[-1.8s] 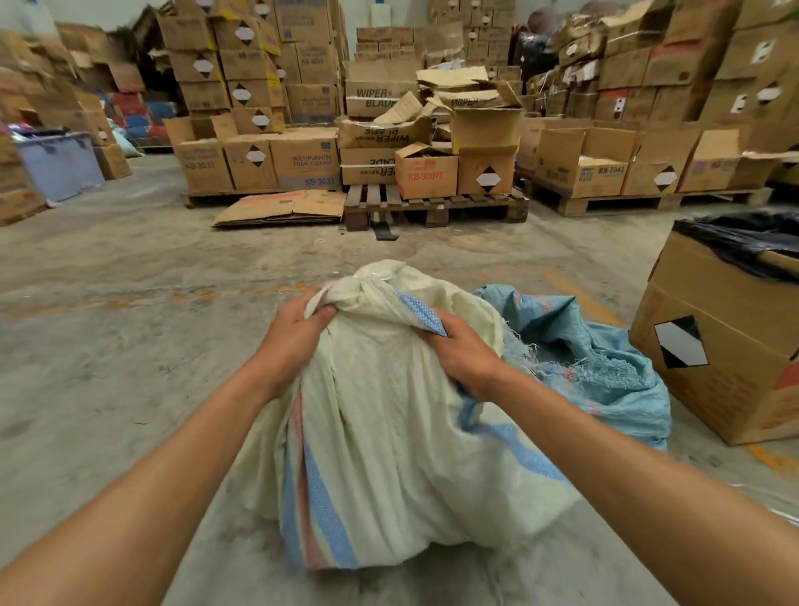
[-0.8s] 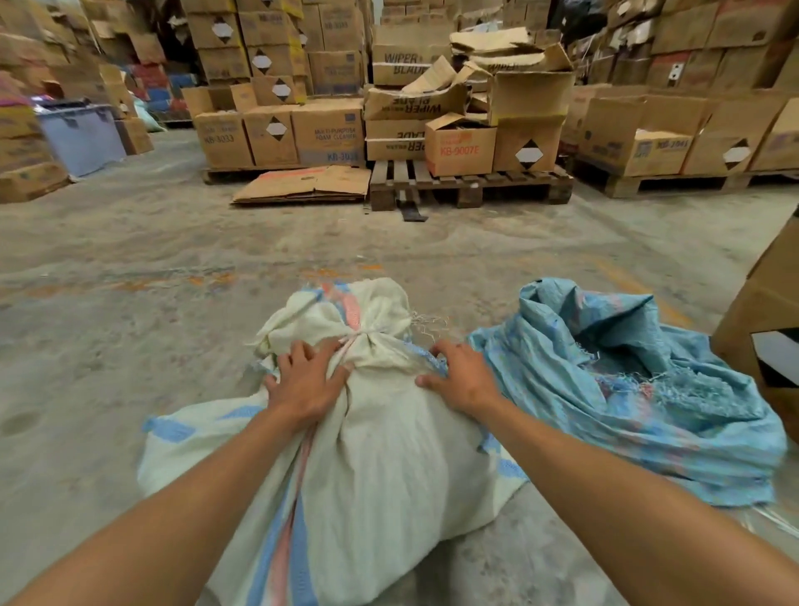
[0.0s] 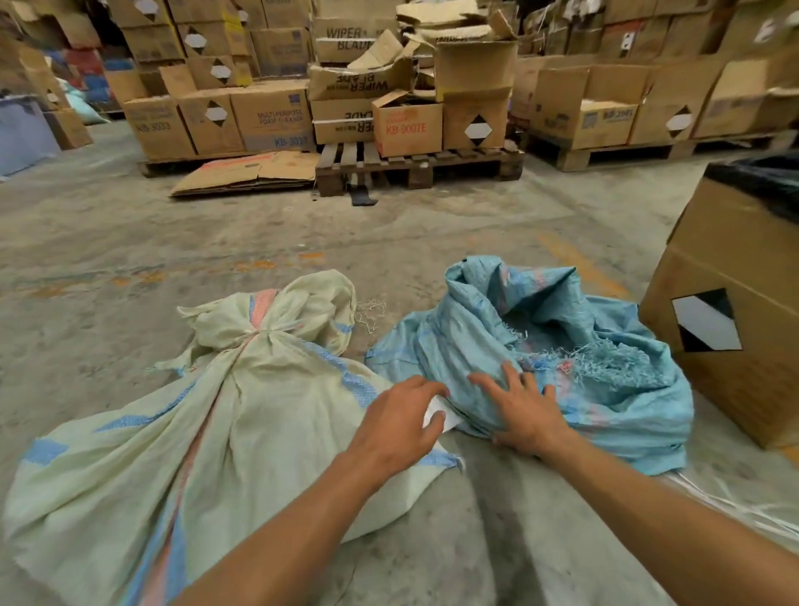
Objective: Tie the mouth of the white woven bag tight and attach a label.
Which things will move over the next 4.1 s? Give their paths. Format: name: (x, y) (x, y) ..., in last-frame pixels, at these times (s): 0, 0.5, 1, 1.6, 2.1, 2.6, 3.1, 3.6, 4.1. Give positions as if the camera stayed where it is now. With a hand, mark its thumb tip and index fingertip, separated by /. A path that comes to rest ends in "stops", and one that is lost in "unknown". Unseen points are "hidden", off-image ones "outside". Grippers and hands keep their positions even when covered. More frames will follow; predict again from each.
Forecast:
blue woven bag: (549, 356) (557, 347) (564, 352) (555, 361) (565, 361) (559, 370) stops
white paper label: (442, 415) (460, 395) (448, 402) (476, 397) (464, 377) (423, 387) (398, 419) (391, 438) (302, 408)
left hand: (442, 407)/(448, 387) (486, 428)/(471, 394) (497, 400)/(477, 390) (475, 382)/(467, 397) (458, 360)/(453, 383) (407, 356)/(403, 364) (395, 356)/(388, 372) (379, 363)/(371, 376) (254, 434)/(258, 407)
right hand: (494, 432)/(475, 377) (556, 332)/(553, 328) (547, 380)/(530, 368) (508, 411)/(513, 387) (528, 400)/(517, 386) (480, 381)/(483, 366) (382, 455)/(404, 396) (399, 408)/(405, 417) (329, 389)/(332, 399)

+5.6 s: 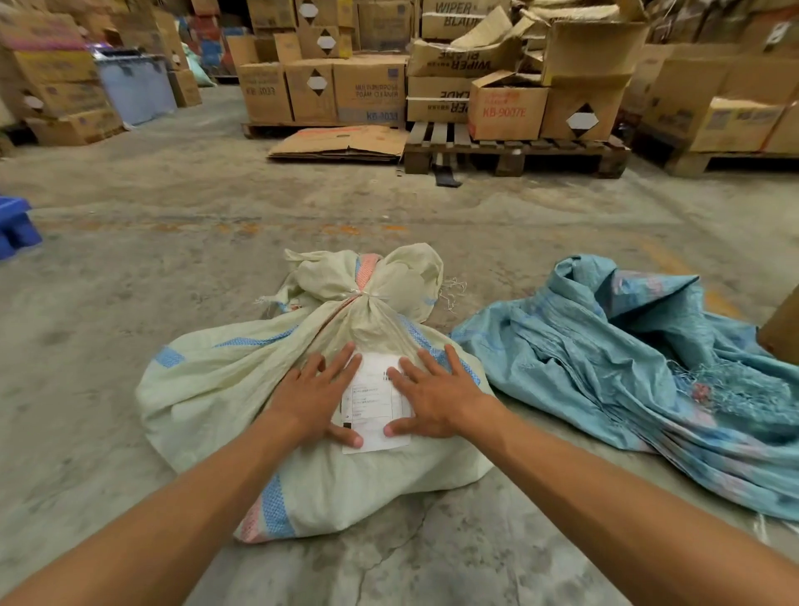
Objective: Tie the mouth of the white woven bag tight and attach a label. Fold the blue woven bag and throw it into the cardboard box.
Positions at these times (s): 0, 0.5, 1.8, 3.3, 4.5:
blue woven bag: (643, 375) (643, 375) (643, 375) (691, 282) (706, 215)
white paper label: (375, 402) (375, 401) (392, 364) stops
left hand: (364, 440)/(359, 347) (343, 461)/(361, 360) (578, 369)/(563, 354) (505, 157)/(438, 129) (476, 19)/outside
right hand: (382, 425)/(387, 359) (407, 429)/(384, 400) (632, 382)/(631, 355) outside outside

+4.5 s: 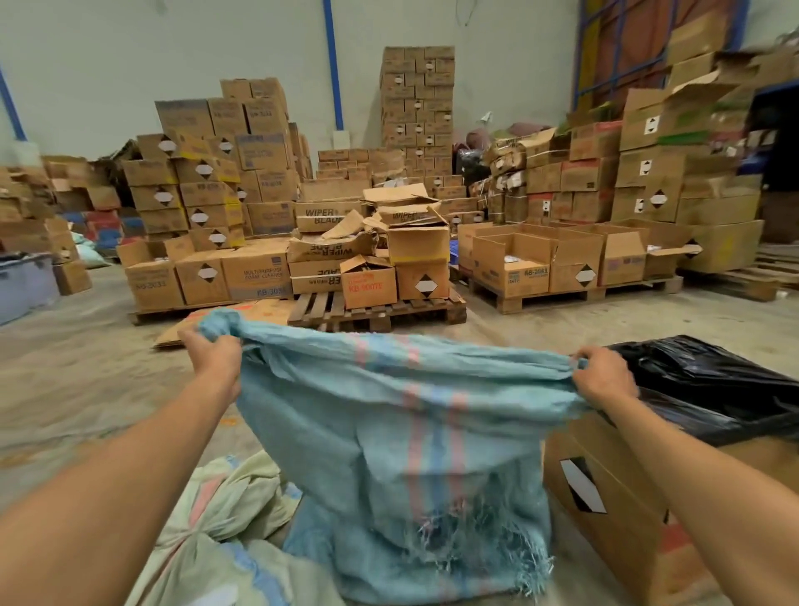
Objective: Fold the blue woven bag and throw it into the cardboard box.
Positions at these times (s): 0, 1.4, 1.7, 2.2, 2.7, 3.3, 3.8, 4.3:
blue woven bag: (406, 444) (391, 458) (402, 469) (417, 467) (416, 447) (392, 436) stops
left hand: (239, 348)/(206, 328) (351, 348)/(362, 366) (348, 332)/(324, 353) (348, 357)/(352, 364) (363, 366)/(371, 359) (325, 335)/(323, 330) (336, 308)/(329, 308) (348, 338)/(374, 373)
right hand: (574, 370)/(567, 366) (428, 398)/(400, 384) (415, 441)/(401, 432) (479, 377)/(466, 380) (415, 328)/(434, 288) (377, 395)/(378, 374) (376, 364)/(378, 356) (386, 334)/(379, 347)

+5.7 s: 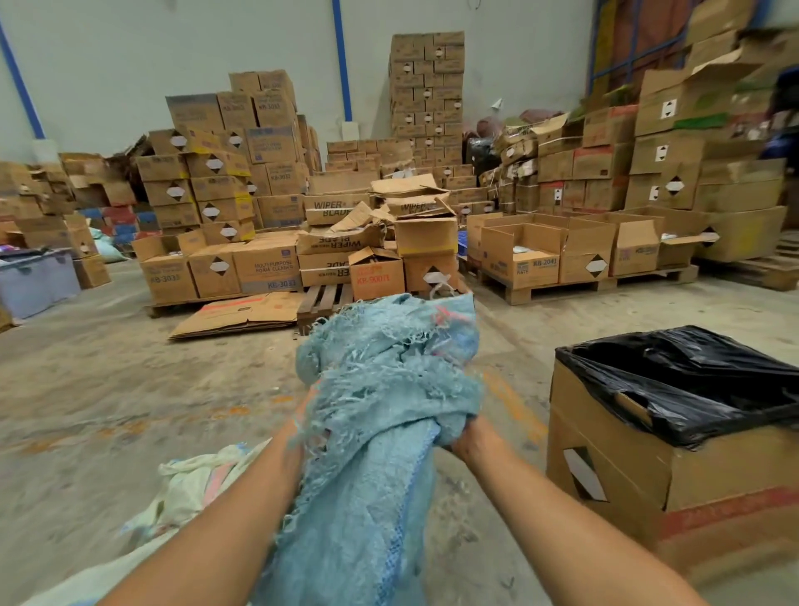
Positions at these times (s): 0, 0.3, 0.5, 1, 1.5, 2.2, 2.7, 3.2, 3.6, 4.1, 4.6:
blue woven bag: hidden (358, 439) (343, 442) (362, 448) (415, 394) (379, 380) (495, 369) (724, 253) (696, 342) (690, 371) (702, 388)

